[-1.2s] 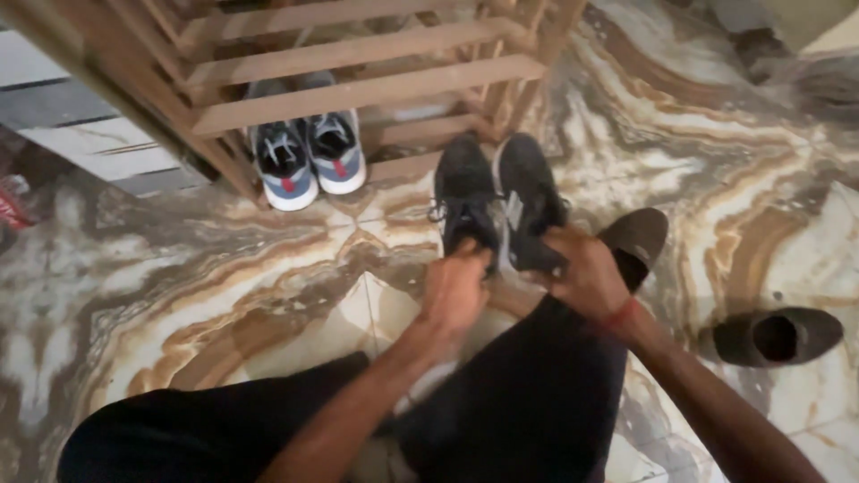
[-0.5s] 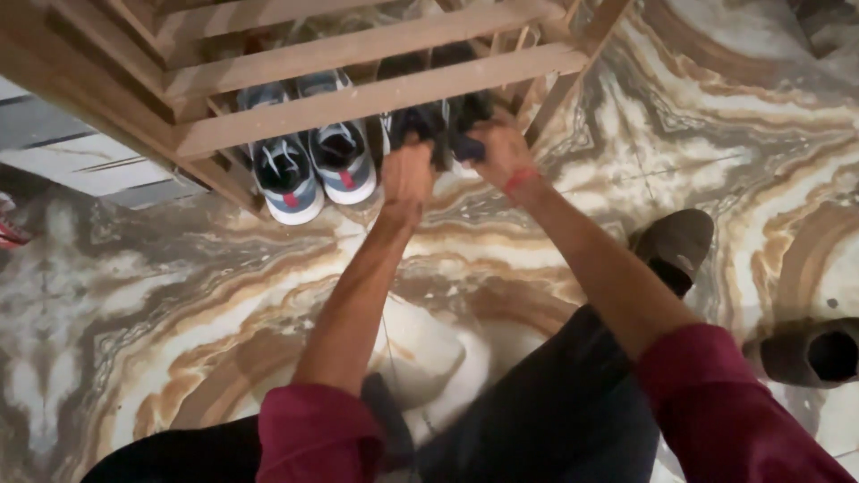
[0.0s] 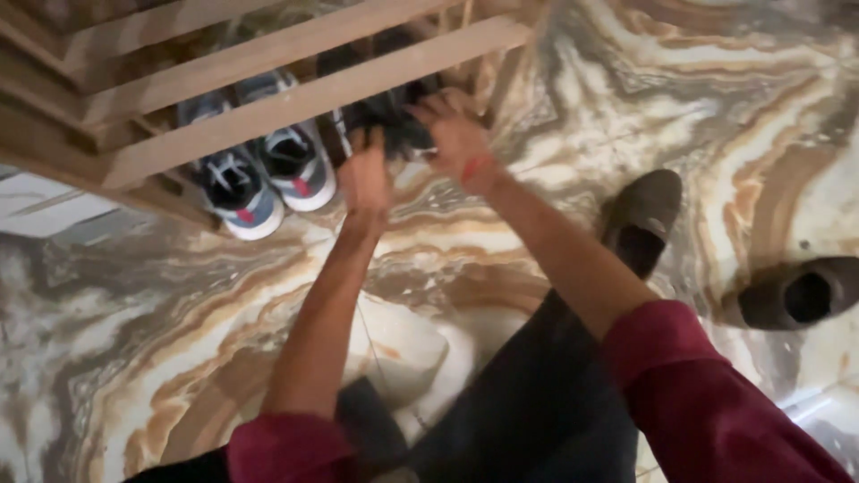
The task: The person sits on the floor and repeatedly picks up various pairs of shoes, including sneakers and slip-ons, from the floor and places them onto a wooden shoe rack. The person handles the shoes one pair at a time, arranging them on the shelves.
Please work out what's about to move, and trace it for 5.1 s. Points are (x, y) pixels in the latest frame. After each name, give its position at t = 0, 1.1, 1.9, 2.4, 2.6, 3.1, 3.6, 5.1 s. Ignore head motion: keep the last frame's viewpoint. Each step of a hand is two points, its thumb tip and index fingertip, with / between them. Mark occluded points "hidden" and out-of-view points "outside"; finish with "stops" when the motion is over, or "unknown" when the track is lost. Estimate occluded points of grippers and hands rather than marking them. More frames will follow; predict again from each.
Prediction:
black sneaker with white sole: (357, 107) (361, 126) stops
brown slip-on shoe: (643, 221) (657, 233) (659, 250) (669, 215) (570, 196) (138, 120) (29, 53) (13, 114)
brown slip-on shoe: (797, 294) (763, 312) (727, 305) (762, 237) (688, 199) (255, 71) (161, 2) (108, 89)
left hand: (378, 159)/(379, 128) (679, 297)/(676, 280) (661, 304)/(659, 302) (655, 311)/(678, 298) (575, 336)/(613, 301) (231, 228)/(238, 180) (118, 122)/(110, 73) (362, 416)/(351, 406)
right hand: (431, 157)/(412, 109) (714, 339)/(748, 330) (672, 353)/(681, 340) (715, 336)/(716, 312) (662, 344)/(658, 324) (311, 190)/(302, 160) (219, 92)/(198, 46) (403, 340)/(365, 321)

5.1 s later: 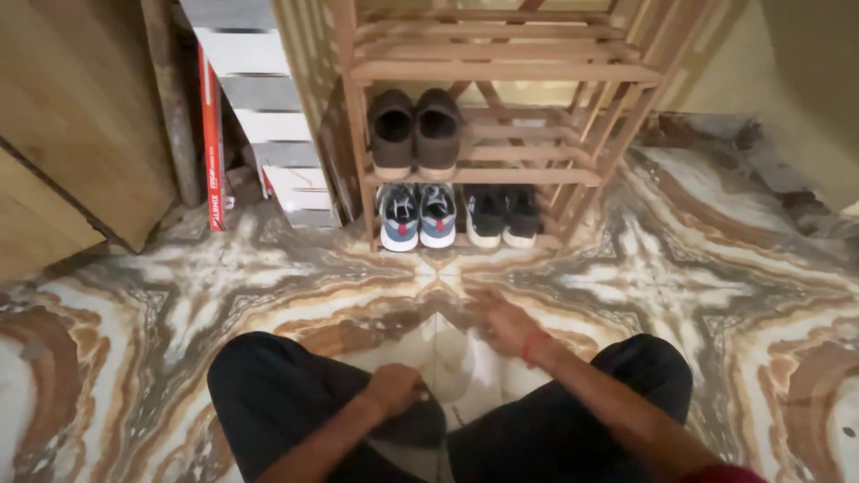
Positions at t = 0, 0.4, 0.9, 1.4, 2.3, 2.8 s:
blue, grey and white sneaker: (399, 215) (399, 215) (399, 215) (405, 215) (592, 289) (713, 432)
blue, grey and white sneaker: (436, 213) (436, 213) (436, 213) (444, 218) (660, 318) outside
left hand: (424, 397)/(416, 391) (434, 412)/(416, 406) (422, 380)/(413, 374) (419, 244)/(415, 212) (609, 325)/(613, 305) (725, 468)/(745, 454)
right hand: (484, 333)/(465, 307) (487, 366)/(477, 350) (491, 332)/(478, 309) (450, 240)/(443, 210) (656, 335)/(659, 292) outside/(808, 482)

